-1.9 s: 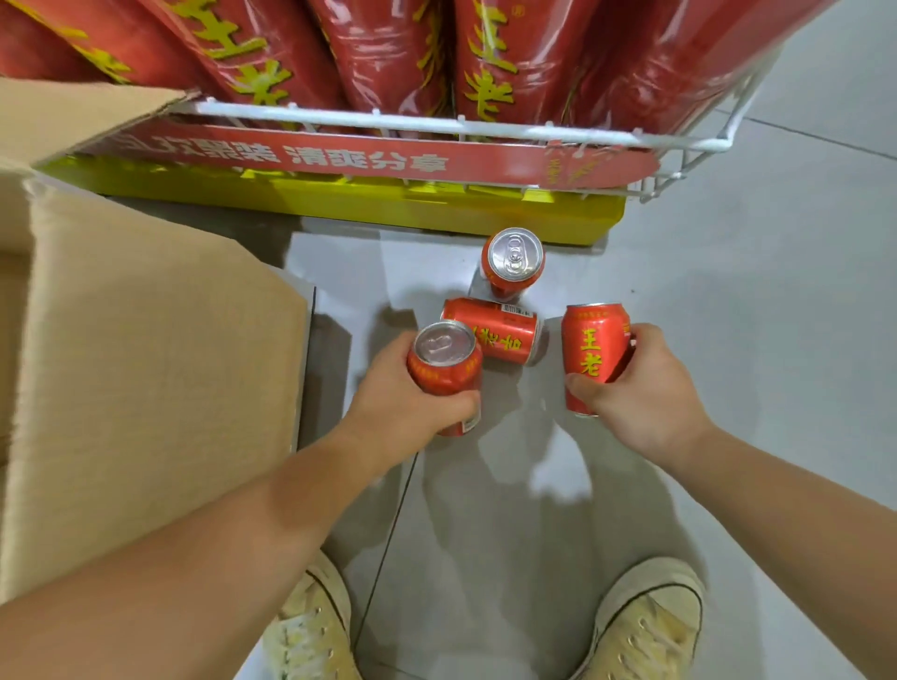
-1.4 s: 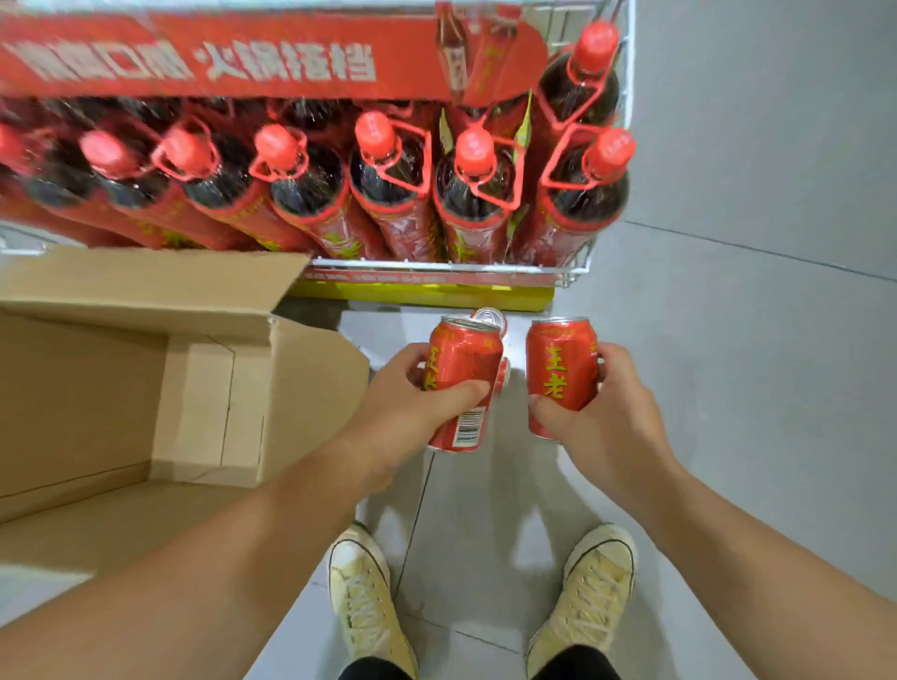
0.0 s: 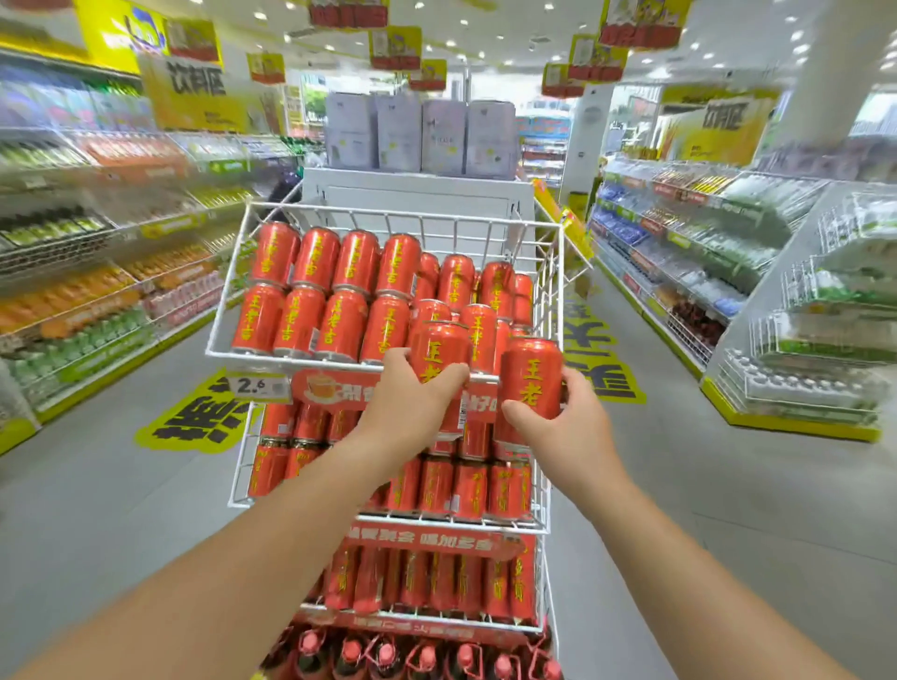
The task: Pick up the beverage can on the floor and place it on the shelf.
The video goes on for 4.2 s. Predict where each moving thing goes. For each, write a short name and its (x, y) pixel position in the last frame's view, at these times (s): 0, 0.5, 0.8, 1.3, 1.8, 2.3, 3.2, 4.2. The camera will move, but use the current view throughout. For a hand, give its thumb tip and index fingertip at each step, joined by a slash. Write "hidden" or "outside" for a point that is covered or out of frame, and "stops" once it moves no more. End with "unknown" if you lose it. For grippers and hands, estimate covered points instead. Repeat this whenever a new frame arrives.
red beverage can: (440, 372) (432, 261) (439, 255) (450, 268) (445, 270) (445, 269) (438, 272) (438, 272)
red beverage can: (530, 393) (500, 279) (492, 263) (485, 274) stops
left hand: (457, 360)/(420, 346) (462, 247)/(424, 246) (454, 253)/(440, 255) (466, 257)/(439, 233) (459, 256)/(427, 235) (459, 278)/(426, 230) (423, 412)/(405, 331) (558, 676)/(511, 602)
right hand: (505, 405)/(528, 384) (482, 285)/(498, 272) (477, 269)/(491, 263) (469, 270)/(494, 264) (467, 280)/(504, 261) (467, 285)/(508, 255) (467, 388)/(501, 325) (588, 673)/(586, 616)

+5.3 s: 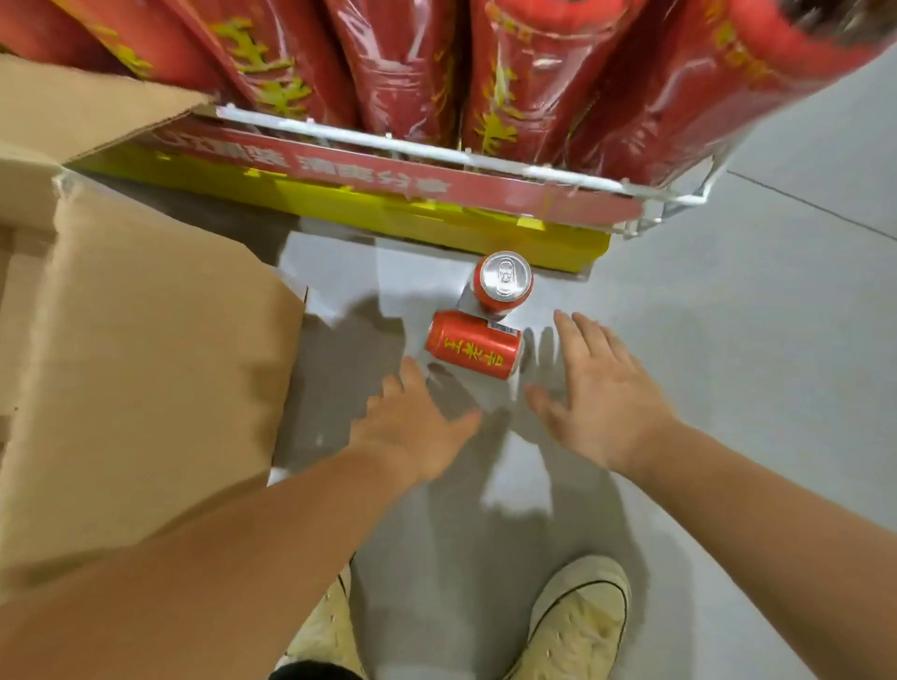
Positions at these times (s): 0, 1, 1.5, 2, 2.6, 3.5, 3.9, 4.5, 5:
red beverage can: (475, 345) (406, 387) hidden hidden hidden hidden hidden hidden hidden
red beverage can: (502, 283) (536, 342) hidden hidden hidden hidden hidden hidden hidden
left hand: (482, 405)/(410, 363) (436, 375)/(391, 355) unknown
right hand: (526, 380)/(561, 306) (526, 335)/(529, 313) unknown

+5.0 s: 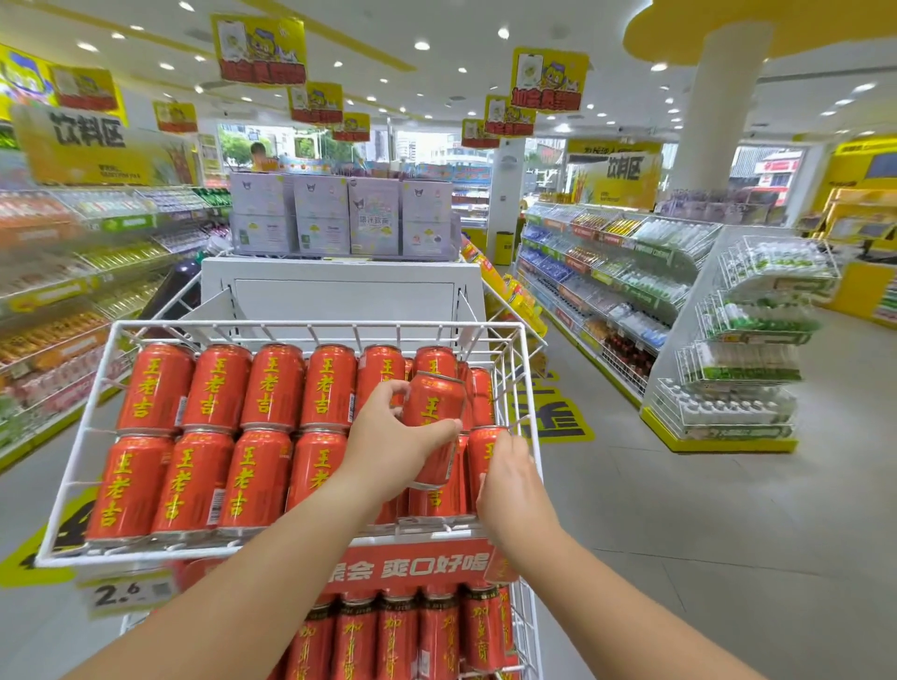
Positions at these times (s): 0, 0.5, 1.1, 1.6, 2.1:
red beverage can: (433, 428) (453, 392) (488, 379) stops
left hand: (460, 424)/(422, 388) (489, 385)/(440, 360) (519, 374)/(484, 363) (518, 366)/(474, 344) (514, 367)/(469, 358)
right hand: (496, 482)/(492, 441) (473, 525)/(486, 468) (503, 569)/(521, 508) (515, 518)/(522, 502) (512, 508)/(524, 474)

